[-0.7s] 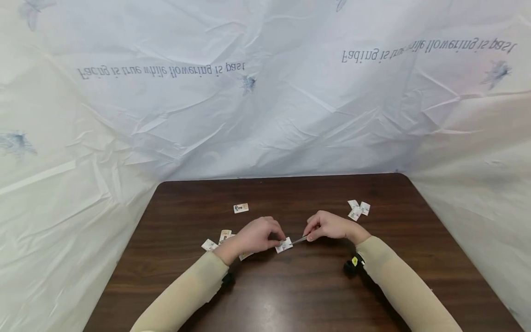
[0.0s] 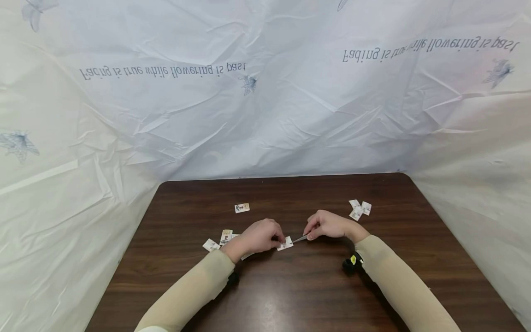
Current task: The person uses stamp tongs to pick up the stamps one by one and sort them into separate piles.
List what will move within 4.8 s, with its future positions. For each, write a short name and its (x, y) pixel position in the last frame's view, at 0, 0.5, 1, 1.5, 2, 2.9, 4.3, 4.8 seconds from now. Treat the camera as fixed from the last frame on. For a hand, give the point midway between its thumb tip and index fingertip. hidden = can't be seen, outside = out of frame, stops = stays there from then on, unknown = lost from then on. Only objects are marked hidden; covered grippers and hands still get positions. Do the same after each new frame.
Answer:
right hand: (308, 240) (307, 241) (303, 246) stops

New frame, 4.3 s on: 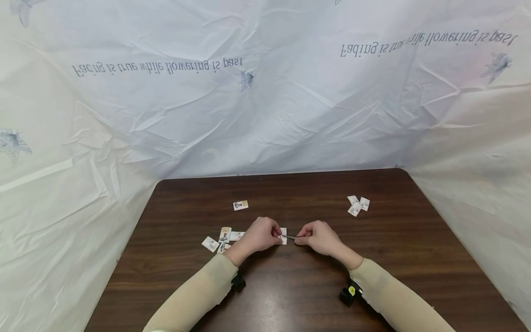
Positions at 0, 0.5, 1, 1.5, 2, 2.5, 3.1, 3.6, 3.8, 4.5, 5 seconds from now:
metal stamp tongs: (292, 238) (292, 237) (293, 236) (293, 233) (293, 233) (293, 232) (295, 230) (303, 228) (311, 227) (351, 219) (366, 219)
white postage stamp: (283, 236) (283, 236) (283, 234) (283, 231) (283, 230) (283, 230) (285, 228) (292, 225) (300, 223) (340, 214) (355, 213)
left hand: (284, 241) (284, 242) (281, 241) (258, 233) (235, 232) (234, 237) stops
right hand: (298, 243) (298, 243) (300, 242) (300, 240) (299, 239) (300, 238) (302, 237) (310, 234) (317, 232) (358, 225) (374, 224)

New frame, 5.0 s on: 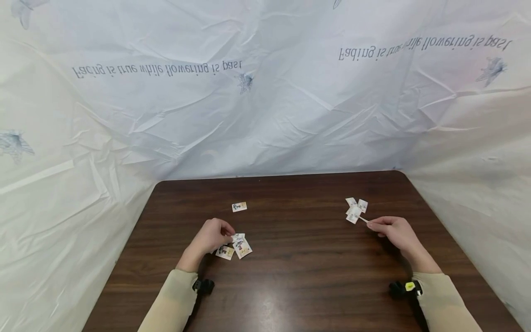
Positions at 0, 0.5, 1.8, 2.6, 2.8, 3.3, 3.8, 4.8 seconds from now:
metal stamp tongs: (364, 220) (374, 219) (374, 221) (374, 220) (374, 220) (374, 219) (374, 216) (297, 225)
white postage stamp: (353, 215) (364, 213) stops
right hand: (372, 226) (382, 225) (384, 226) (385, 226) (385, 226) (388, 225) (387, 223) (306, 229)

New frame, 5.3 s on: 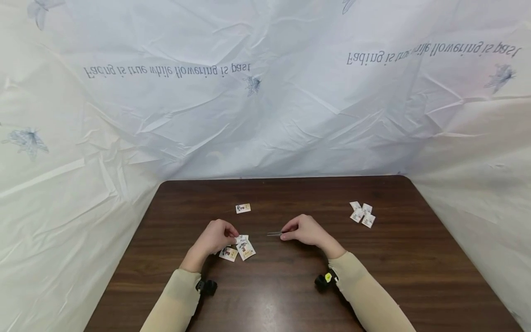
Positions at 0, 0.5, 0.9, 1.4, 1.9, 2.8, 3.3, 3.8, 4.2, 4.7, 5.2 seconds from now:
metal stamp tongs: (275, 234) (258, 235) (256, 235) (254, 236) (253, 236) (253, 238) (252, 237) (252, 238) (252, 238) (253, 236) (253, 233)
right hand: (283, 237) (265, 239) (262, 239) (260, 239) (260, 240) (259, 242) (258, 243) (258, 243) (258, 242) (259, 239) (257, 238)

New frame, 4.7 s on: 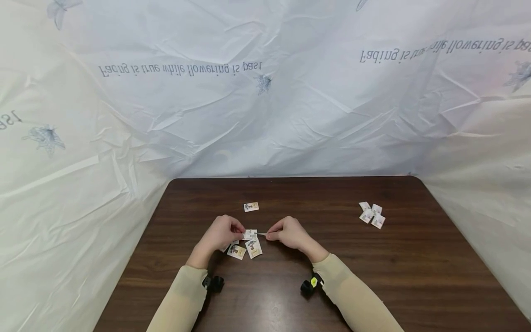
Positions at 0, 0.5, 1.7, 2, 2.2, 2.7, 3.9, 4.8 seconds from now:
metal stamp tongs: (261, 234) (261, 231) (259, 229) (261, 228) (268, 227) (300, 228) (303, 234) (302, 229)
white postage stamp: (251, 234) (250, 230) (249, 227) (251, 225) (256, 223) (289, 222) (292, 227) (292, 227)
left hand: (245, 237) (245, 237) (244, 236) (244, 235) (249, 234) (284, 223) (292, 231) (291, 231)
right hand: (267, 238) (266, 236) (265, 234) (267, 232) (273, 231) (307, 234) (309, 238) (309, 233)

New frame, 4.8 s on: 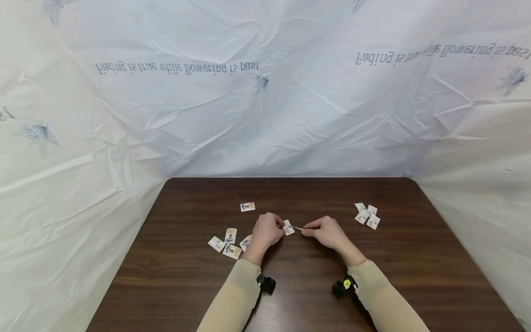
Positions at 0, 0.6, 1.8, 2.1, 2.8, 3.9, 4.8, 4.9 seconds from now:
metal stamp tongs: (298, 229) (297, 226) (296, 227) (296, 226) (297, 223) (312, 222) (336, 222) (340, 220)
white postage stamp: (288, 227) (287, 227) (287, 226) (287, 226) (288, 222) (303, 219) (327, 217) (330, 217)
left hand: (286, 231) (286, 231) (286, 231) (286, 231) (288, 228) (263, 228) (216, 243) (216, 243)
right hand: (304, 233) (302, 228) (302, 229) (303, 229) (304, 226) (319, 226) (344, 227) (348, 226)

